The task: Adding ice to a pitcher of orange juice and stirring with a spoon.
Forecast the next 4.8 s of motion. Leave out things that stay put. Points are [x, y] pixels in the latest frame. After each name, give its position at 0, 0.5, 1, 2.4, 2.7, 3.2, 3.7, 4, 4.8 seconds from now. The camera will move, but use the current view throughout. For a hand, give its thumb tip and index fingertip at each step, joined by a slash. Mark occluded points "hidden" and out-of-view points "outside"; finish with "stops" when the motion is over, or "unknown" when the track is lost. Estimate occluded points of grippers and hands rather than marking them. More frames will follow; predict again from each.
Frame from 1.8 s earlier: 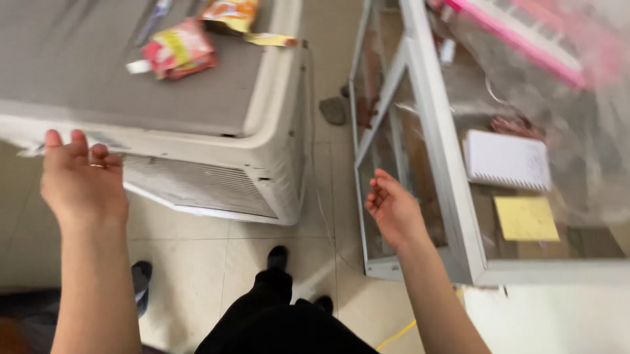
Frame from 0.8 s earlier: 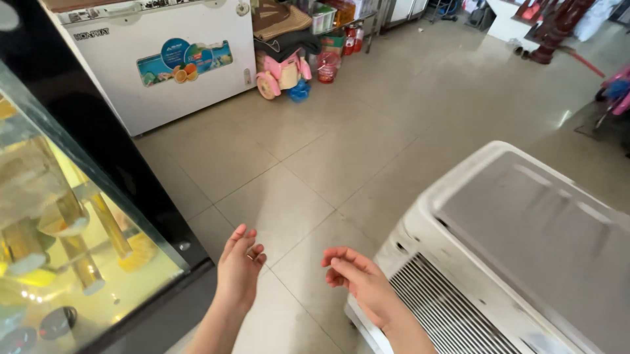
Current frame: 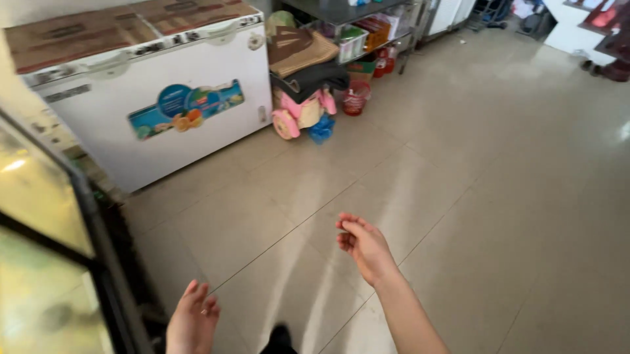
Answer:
left hand: [195, 293]/[195, 283] [308, 115]/[308, 112] [357, 69]/[357, 68] [377, 2]/[372, 7] outside/[353, 4] outside outside outside [358, 5]/[349, 10]
right hand: [348, 225]/[340, 218] [440, 122]/[437, 120] [449, 56]/[447, 55] outside outside outside outside outside outside

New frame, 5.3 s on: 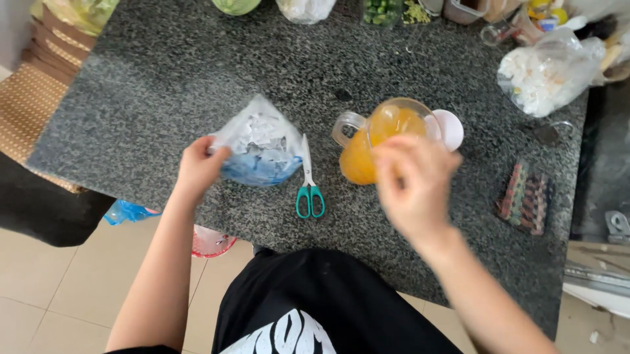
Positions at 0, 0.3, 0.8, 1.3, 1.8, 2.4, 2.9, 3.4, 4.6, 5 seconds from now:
blue and white plastic ice bag: [258, 146] [266, 136] [252, 143] [263, 134] [264, 99] [348, 63] [386, 65] [412, 79] [396, 88] [400, 79]
left hand: [227, 154]/[221, 143] [245, 153]/[247, 150] [216, 157]/[203, 139] [225, 139]/[227, 138] [190, 91]/[186, 86] [311, 140]/[327, 129] [305, 117]/[308, 111] [317, 108]/[317, 105] [317, 82]/[316, 80] [340, 109]/[328, 56]
right hand: [378, 155]/[372, 154] [248, 183]/[246, 126] [259, 134]/[254, 137] [274, 119]/[270, 114] [298, 54]/[285, 48] outside [541, 53]/[532, 37] [538, 91]/[539, 74] [451, 76]/[473, 50] [440, 54]/[444, 34]

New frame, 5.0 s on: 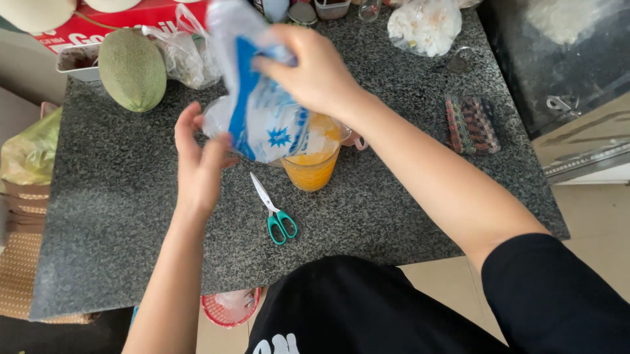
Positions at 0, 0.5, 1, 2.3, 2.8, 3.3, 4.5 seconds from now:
blue and white plastic ice bag: [258, 93] [226, 99] [226, 83] [215, 99] [210, 116] [216, 122] [219, 99]
left hand: [223, 140]/[195, 106] [239, 121]/[236, 116] [242, 102]/[236, 94] [233, 113]/[235, 99] [228, 124]/[226, 111] [236, 127]/[231, 112] [243, 114]/[238, 106]
right hand: [260, 63]/[255, 48] [233, 82]/[221, 39] [307, 109]/[304, 109] [299, 104]/[299, 101] [305, 120]/[312, 122] [301, 122]/[299, 123] [331, 100]/[330, 94]

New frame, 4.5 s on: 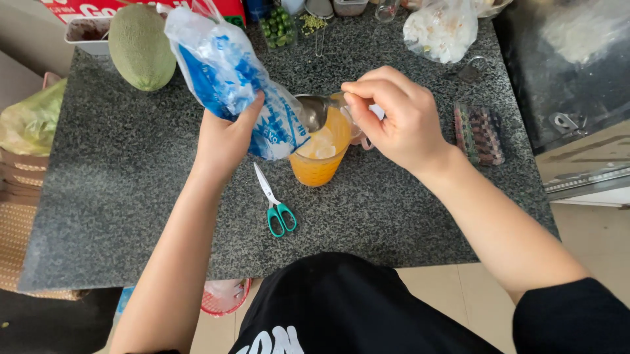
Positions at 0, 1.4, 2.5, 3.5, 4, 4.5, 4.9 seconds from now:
blue and white plastic ice bag: [234, 84] [307, 45] [301, 53] [221, 100] [200, 174] [191, 281] [202, 345]
metal spoon: [323, 108] [365, 104] [373, 93] [340, 91] [328, 97] [324, 115] [330, 120]
left hand: [257, 101]/[252, 93] [307, 58]/[279, 66] [310, 36]/[297, 47] [190, 73]/[210, 87] [171, 169]/[191, 163] [180, 295]/[187, 288] [199, 350]/[202, 343]
right hand: [349, 95]/[349, 88] [385, 81]/[389, 75] [412, 87]/[422, 81] [382, 90]/[372, 99] [368, 84]/[359, 95] [342, 96]/[341, 106] [344, 117]/[333, 110]

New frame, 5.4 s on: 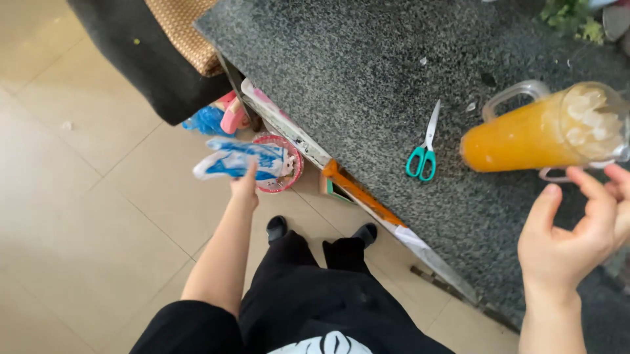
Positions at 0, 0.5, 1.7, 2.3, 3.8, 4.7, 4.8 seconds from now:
blue and white plastic ice bag: [246, 161] [270, 162] hidden hidden hidden hidden hidden
left hand: [254, 163]/[243, 165] [263, 188]/[248, 182] [407, 68]/[416, 62] [507, 72]/[518, 70] [550, 61]/[565, 63] [522, 72]/[533, 65] [520, 73]/[532, 65]
right hand: [551, 193]/[570, 173] [521, 236]/[526, 223] outside outside outside [603, 93]/[601, 91] [604, 97]/[601, 94]

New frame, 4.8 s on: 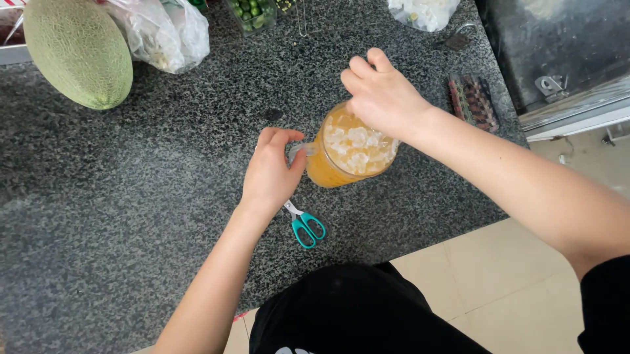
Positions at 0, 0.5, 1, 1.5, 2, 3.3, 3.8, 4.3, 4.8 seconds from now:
metal spoon: hidden hidden [375, 136] [371, 144] [363, 162] [425, 162] [425, 179] [455, 171] [462, 160]
left hand: [299, 156]/[299, 139] [297, 154]/[308, 129] [340, 150]/[312, 144] [341, 152]/[314, 148] [349, 162]/[315, 152] [351, 165]/[315, 153] [368, 183]/[310, 148] [395, 188]/[344, 117] [393, 185]/[345, 118]
right hand: [363, 107]/[360, 105] [355, 124]/[359, 118] [378, 160]/[383, 148] [377, 160]/[365, 148] [358, 204]/[362, 195] [470, 191]/[465, 193] [467, 199]/[460, 209] [497, 183]/[495, 191] [528, 175]/[516, 186]

